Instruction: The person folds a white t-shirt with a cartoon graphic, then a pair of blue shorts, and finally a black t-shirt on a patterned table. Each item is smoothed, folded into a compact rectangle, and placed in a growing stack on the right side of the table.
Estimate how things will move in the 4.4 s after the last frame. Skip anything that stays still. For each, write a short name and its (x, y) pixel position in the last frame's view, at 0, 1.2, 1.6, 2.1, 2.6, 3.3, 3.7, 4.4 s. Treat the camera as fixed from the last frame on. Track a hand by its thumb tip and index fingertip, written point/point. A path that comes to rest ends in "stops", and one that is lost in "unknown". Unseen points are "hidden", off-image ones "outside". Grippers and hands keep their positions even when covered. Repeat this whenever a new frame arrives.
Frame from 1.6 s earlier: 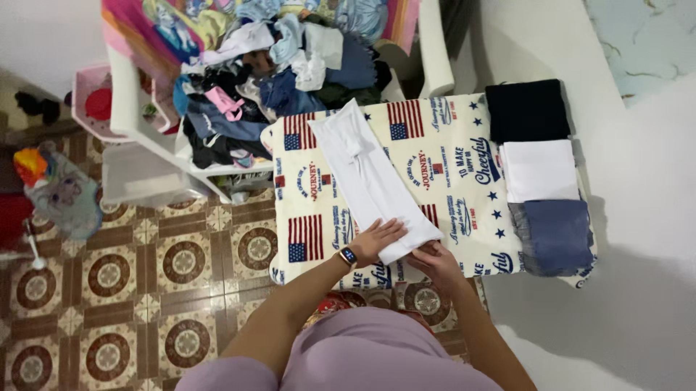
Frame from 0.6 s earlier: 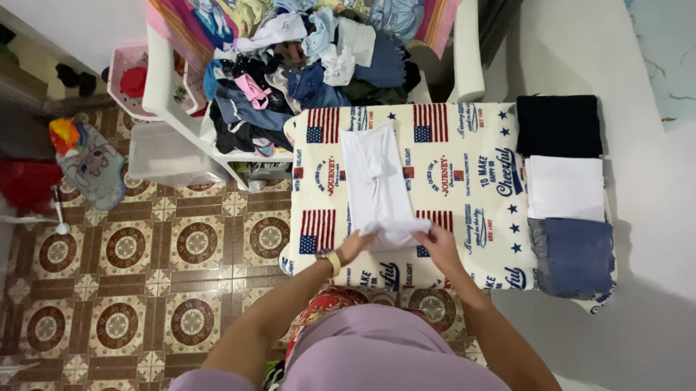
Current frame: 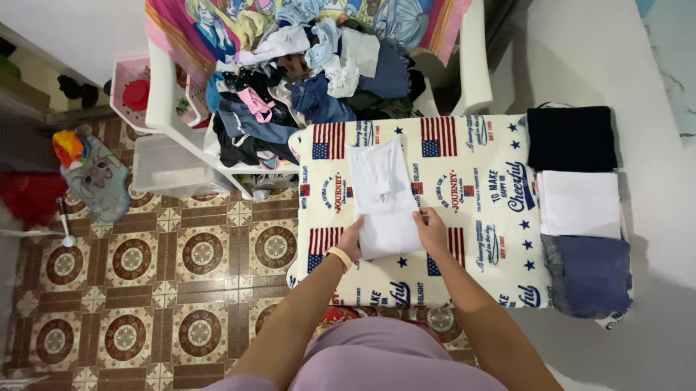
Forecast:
left hand: (363, 216)/(373, 220) (377, 220)/(364, 202) (378, 223)/(365, 204) (386, 231)/(377, 205) (389, 238)/(386, 212) (386, 245)/(375, 215) (379, 239)/(370, 212) (382, 255)/(365, 215)
right hand: (414, 212)/(419, 213) (621, 359)/(575, 342) outside (530, 262)/(493, 238) (377, 229)/(379, 205) (393, 235)/(402, 209) (400, 229)/(418, 204) (405, 223)/(418, 197)

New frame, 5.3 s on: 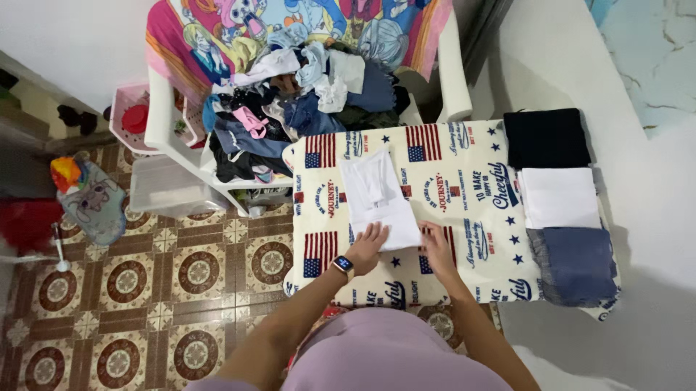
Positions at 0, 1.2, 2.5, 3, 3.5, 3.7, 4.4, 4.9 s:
white t-shirt: (380, 202) (379, 213) (374, 208) (379, 216) (376, 218) (379, 219) (429, 202) (576, 187)
left hand: (376, 252)/(385, 226) (358, 223)/(357, 226) (382, 220)/(376, 197) (371, 218)/(364, 196) (343, 217)/(341, 219) (359, 218)/(353, 220) (417, 204)/(412, 188) (548, 187)/(542, 174)
right hand: (424, 232)/(420, 225) (402, 218)/(408, 217) (373, 217)/(381, 192) (380, 214)/(393, 191) (416, 222)/(420, 220) (405, 217)/(414, 220) (452, 204)/(440, 211) (614, 185)/(621, 179)

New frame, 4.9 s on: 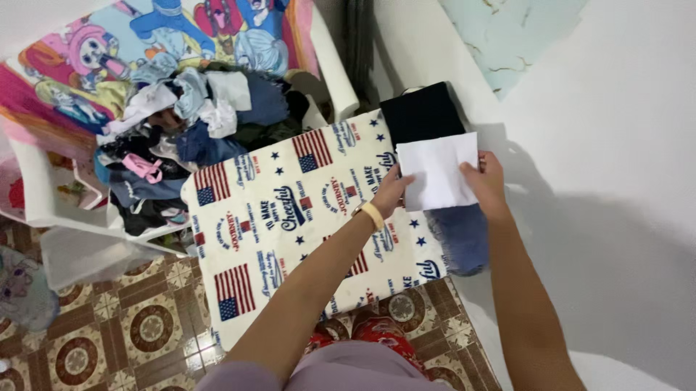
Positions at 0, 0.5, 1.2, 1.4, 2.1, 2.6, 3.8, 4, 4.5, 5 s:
blue shorts: (138, 188) (138, 188) (138, 188) (138, 188) (138, 188) (138, 188) (148, 193) (156, 195) (134, 166) (62, 129)
left hand: (411, 180)/(408, 167) (415, 179)/(411, 167) (419, 173)/(417, 169) (399, 170)/(401, 165) (217, 240)/(221, 234) (107, 293)/(113, 287) (145, 215)/(148, 214) (154, 217)/(150, 215) (158, 205)/(163, 207) (143, 186)/(151, 188)
right hand: (463, 165)/(470, 156) (475, 164)/(477, 149) (436, 168)/(455, 146) (431, 170)/(455, 149) (253, 238)/(262, 226) (166, 285)/(174, 275) (172, 206)/(180, 192) (181, 213)/(189, 196) (146, 158)/(145, 152) (57, 98)/(53, 92)

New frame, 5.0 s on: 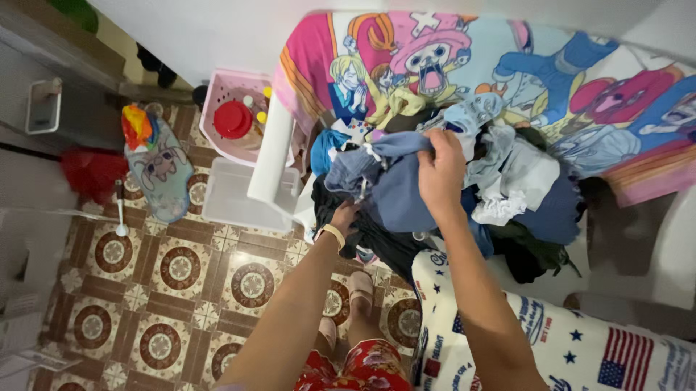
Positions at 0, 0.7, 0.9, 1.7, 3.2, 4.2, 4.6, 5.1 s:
blue shorts: (394, 181) (441, 198) (457, 212) outside outside outside outside outside
left hand: (360, 203)/(359, 200) (362, 194)/(359, 182) (370, 212)/(369, 197) (401, 373)/(404, 363) outside outside outside outside
right hand: (421, 146)/(424, 139) (524, 160)/(536, 128) (633, 269)/(602, 231) outside outside outside outside outside

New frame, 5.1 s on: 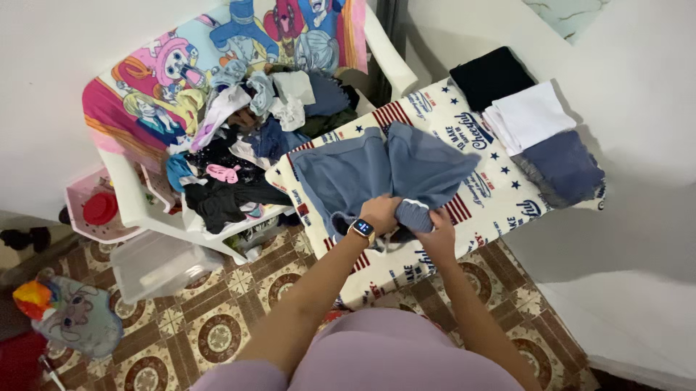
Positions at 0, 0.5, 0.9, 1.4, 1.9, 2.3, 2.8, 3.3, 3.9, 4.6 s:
blue shorts: (383, 180) (378, 190) (373, 194) (370, 197) (364, 198) (368, 200) (364, 205) (371, 205) (376, 215) (375, 211)
left hand: (397, 221)/(402, 200) (395, 228)/(401, 209) (383, 220)/(390, 205) (387, 235)/(390, 212) (392, 235)/(388, 222) (375, 214)/(375, 209) (386, 223)/(381, 220) (384, 190)/(393, 201) (362, 181)/(376, 189) (346, 178)/(360, 182)
right hand: (410, 228)/(424, 212) (416, 225)/(424, 212) (417, 230)/(417, 209) (418, 226)/(419, 213) (422, 211)/(427, 208) (400, 222)/(403, 212) (419, 200)/(429, 187) (405, 201)/(392, 196) (393, 197)/(381, 191) (438, 200)/(423, 198)

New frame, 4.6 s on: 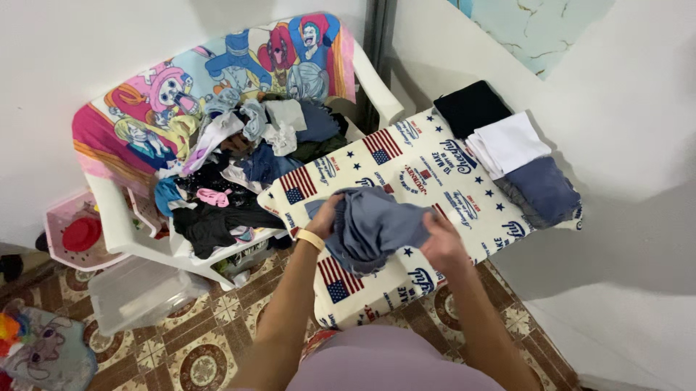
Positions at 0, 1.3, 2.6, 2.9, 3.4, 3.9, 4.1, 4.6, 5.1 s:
blue shorts: (371, 227) (377, 224) (396, 246) (406, 243) (405, 243) (402, 241) (368, 231) (390, 222) (393, 224)
left hand: (341, 196)/(354, 200) (376, 233)/(365, 255) (345, 219)/(356, 222) (366, 220)/(376, 225) (391, 230)/(399, 239) (361, 204)/(370, 206) (313, 185)/(321, 189) (315, 180)/(320, 178) (331, 193)/(336, 173)
right hand: (430, 214)/(417, 213) (409, 230)/(407, 239) (441, 236)/(453, 235) (382, 227)/(373, 225) (374, 228)/(368, 224) (378, 223)/(369, 216) (412, 216)/(391, 220) (481, 211)/(493, 209) (467, 218)/(468, 194)

